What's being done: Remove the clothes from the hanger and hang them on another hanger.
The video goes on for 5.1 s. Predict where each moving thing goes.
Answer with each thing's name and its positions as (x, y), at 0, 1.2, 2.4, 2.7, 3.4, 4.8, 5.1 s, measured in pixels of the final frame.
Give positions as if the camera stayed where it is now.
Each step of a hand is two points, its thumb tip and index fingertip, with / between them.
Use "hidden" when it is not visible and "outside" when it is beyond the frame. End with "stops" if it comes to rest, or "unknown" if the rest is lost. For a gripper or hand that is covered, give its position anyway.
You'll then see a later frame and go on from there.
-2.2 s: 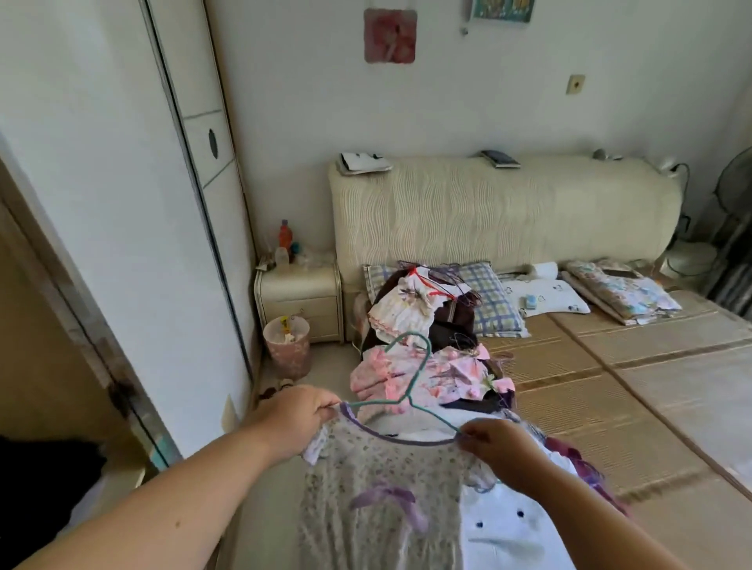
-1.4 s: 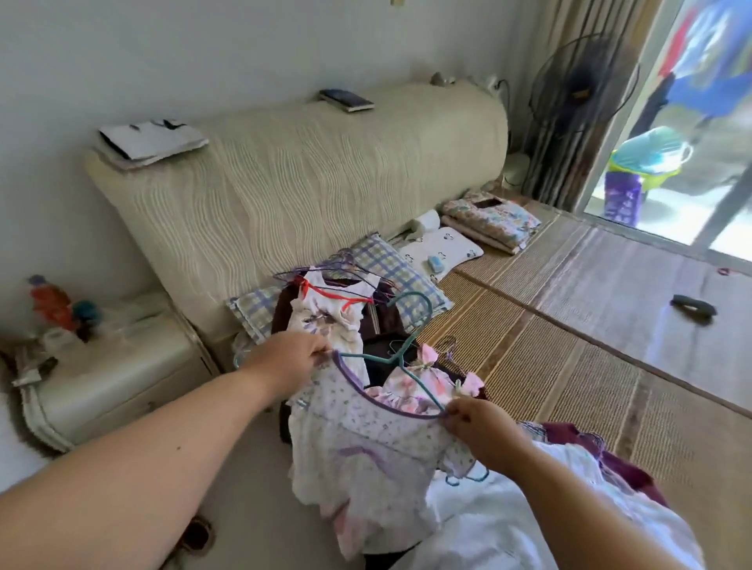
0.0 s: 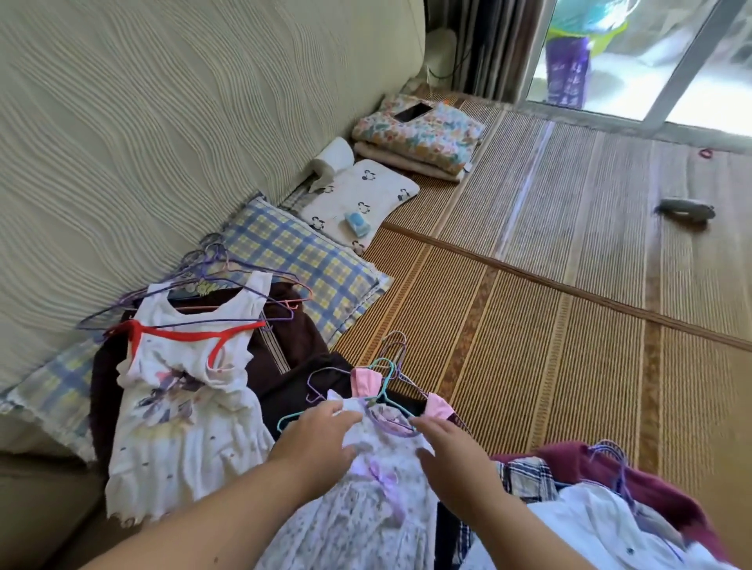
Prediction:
white floral dress with purple bow on green hanger: (370, 494) (396, 547) stops

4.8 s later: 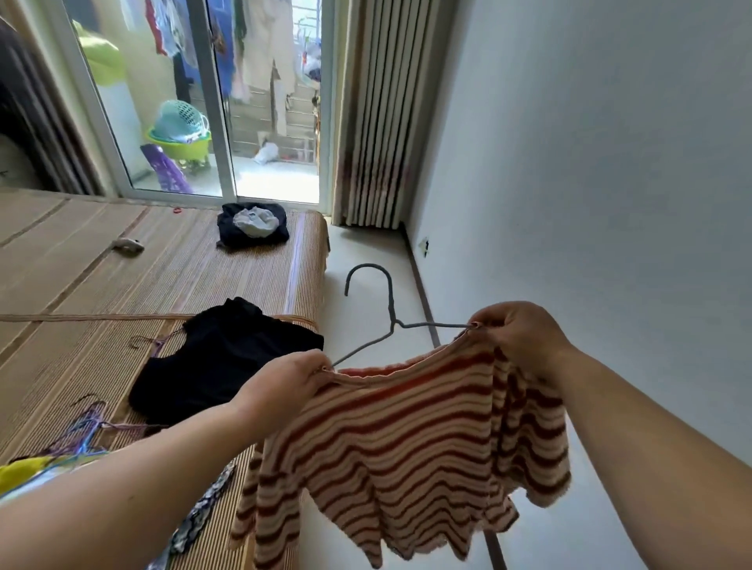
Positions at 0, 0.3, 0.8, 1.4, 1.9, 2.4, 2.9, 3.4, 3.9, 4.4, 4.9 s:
red and cream striped T-shirt on pale hanger: (399, 452) (357, 361) (252, 312) (228, 345) (223, 361) (237, 364) stops
black and white gingham dress on blue hanger: hidden hidden hidden outside outside outside outside (106, 557) (91, 553) (5, 517) outside
left hand: (333, 372)/(332, 380) (298, 304)/(298, 310) (190, 277)/(193, 283) (161, 316)/(164, 316) (159, 330)/(146, 333) (149, 353)/(125, 353) (82, 505)/(48, 503) (64, 508)/(40, 502) (31, 558)/(10, 533) outside outside
right hand: (468, 330)/(464, 328) (398, 265)/(393, 268) (267, 226)/(264, 227) (216, 273)/(214, 277) (204, 292)/(190, 284) (162, 338)/(130, 340) (123, 454)/(97, 447) (106, 462)/(103, 451) (100, 464)/(96, 466) outside outside

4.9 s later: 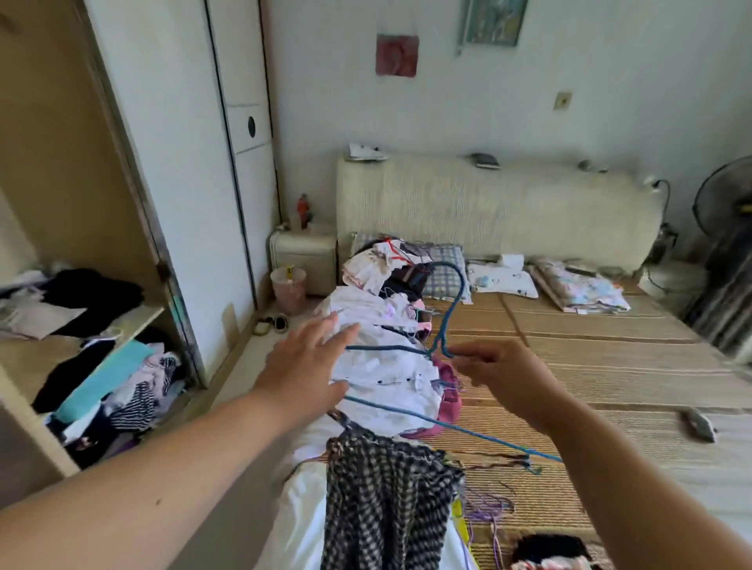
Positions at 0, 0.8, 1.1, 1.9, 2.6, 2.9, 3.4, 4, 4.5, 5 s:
black and white gingham dress on blue hanger: (388, 499) (158, 427) (170, 401) (282, 287) (333, 286) (354, 306) (362, 337) (362, 325) (382, 330) (382, 330)
left hand: (352, 374)/(357, 321) (101, 280)/(90, 290) (121, 264)/(124, 272) (267, 187)/(270, 192) (350, 205)/(350, 210) (382, 235)/(381, 239) (398, 269)/(405, 269) (378, 257)/(390, 256) (325, 249)/(346, 247) (291, 306)/(311, 308)
right hand: (448, 360)/(445, 355) (218, 317)/(210, 314) (221, 296)/(205, 294) (321, 213)/(320, 214) (366, 234)/(365, 235) (397, 264)/(393, 263) (413, 298)/(419, 303) (393, 273)/(404, 274) (328, 255)/(348, 251) (276, 328)/(302, 332)

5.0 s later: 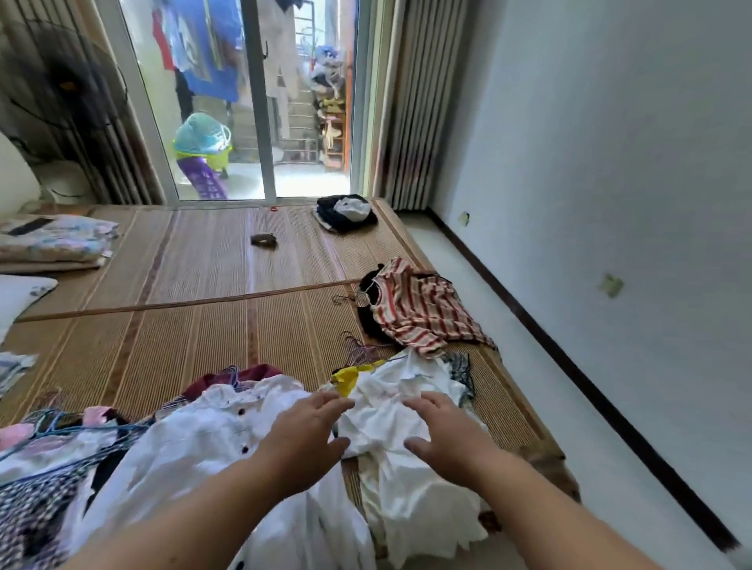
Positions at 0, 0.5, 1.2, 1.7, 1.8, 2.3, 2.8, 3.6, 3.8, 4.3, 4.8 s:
white collared shirt on purple hanger: (405, 452) (405, 452) (405, 452) (407, 421) (410, 422) (413, 374) (466, 266) (665, 258) (698, 265) (657, 266) (554, 255)
left hand: (353, 432)/(359, 389) (444, 381)/(437, 355) (393, 367)/(387, 356) (372, 392)/(356, 383) (369, 388)/(362, 391) (380, 321)/(380, 326) (437, 202)/(434, 207) (636, 194)/(621, 203) (665, 201)/(652, 211) (649, 210)/(632, 219) (528, 223)/(526, 231)
right hand: (402, 436)/(400, 392) (491, 380)/(481, 355) (420, 345)/(413, 334) (412, 363)/(402, 352) (411, 361)/(404, 356) (433, 320)/(432, 310) (513, 209)/(506, 212) (697, 199)/(699, 193) (727, 207)/(726, 202) (676, 208)/(673, 213) (548, 198)/(543, 202)

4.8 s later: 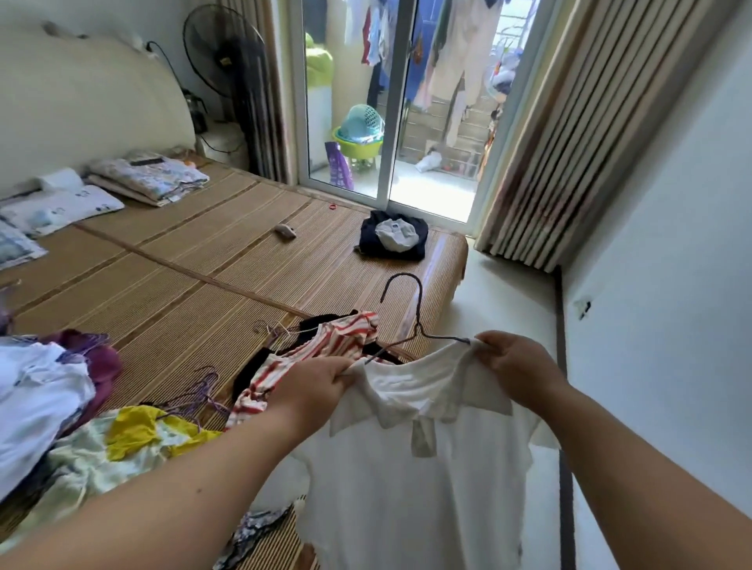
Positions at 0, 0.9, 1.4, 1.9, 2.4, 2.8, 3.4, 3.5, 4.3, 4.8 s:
white collared shirt on purple hanger: (417, 470) (327, 355) (323, 377) stops
pale green dress with yellow collar on purple hanger: (100, 458) (100, 458) (100, 458) (100, 458) (100, 458) (100, 458) (82, 494) (79, 472) outside hidden
left hand: (355, 370)/(353, 383) (276, 319)/(277, 320) (277, 340)/(264, 333) (240, 382)/(226, 369) (130, 528)/(120, 498) (139, 519)/(127, 489) (114, 495)/(97, 464) (80, 460)/(49, 428) outside unknown
right hand: (474, 342)/(463, 345) (331, 276)/(326, 281) (316, 315)/(305, 307) (262, 358)/(240, 349) (205, 458)/(190, 446) (183, 436)/(191, 413) (150, 409)/(138, 411) (129, 397)/(114, 399) outside unknown

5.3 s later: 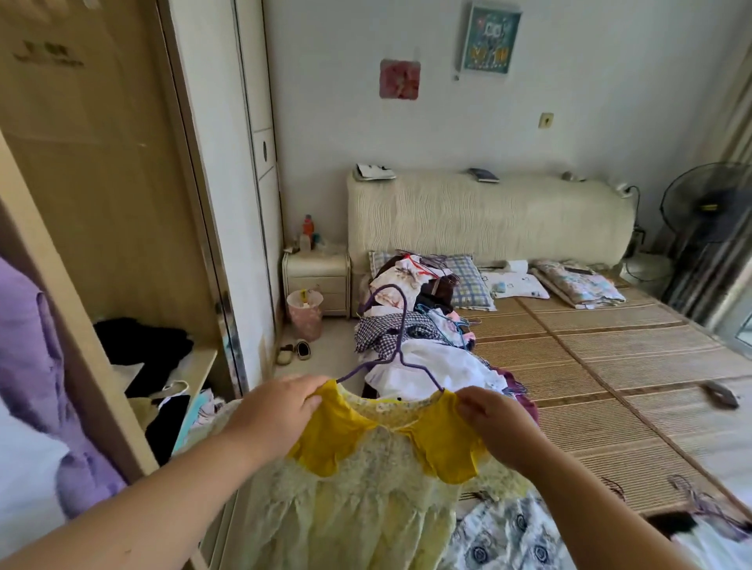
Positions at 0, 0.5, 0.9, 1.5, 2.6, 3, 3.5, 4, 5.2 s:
pale green dress with yellow collar on purple hanger: (364, 494) (402, 361) (386, 307) (383, 267) (426, 333) (408, 330) (408, 330) (408, 330) hidden
left hand: (322, 387)/(337, 367) (356, 289)/(364, 292) (364, 240)/(372, 244) (384, 216)/(391, 222) (437, 291)/(442, 292) (441, 280)/(451, 277) (415, 286)/(432, 282) (447, 358)/(472, 358) (558, 469)/(573, 468)
right hand: (460, 403)/(450, 401) (450, 301)/(444, 305) (433, 265)/(429, 268) (421, 252)/(418, 252) (460, 313)/(465, 314) (453, 289)/(461, 280) (421, 303)/(438, 296) (455, 390)/(479, 390) (610, 503)/(620, 501)

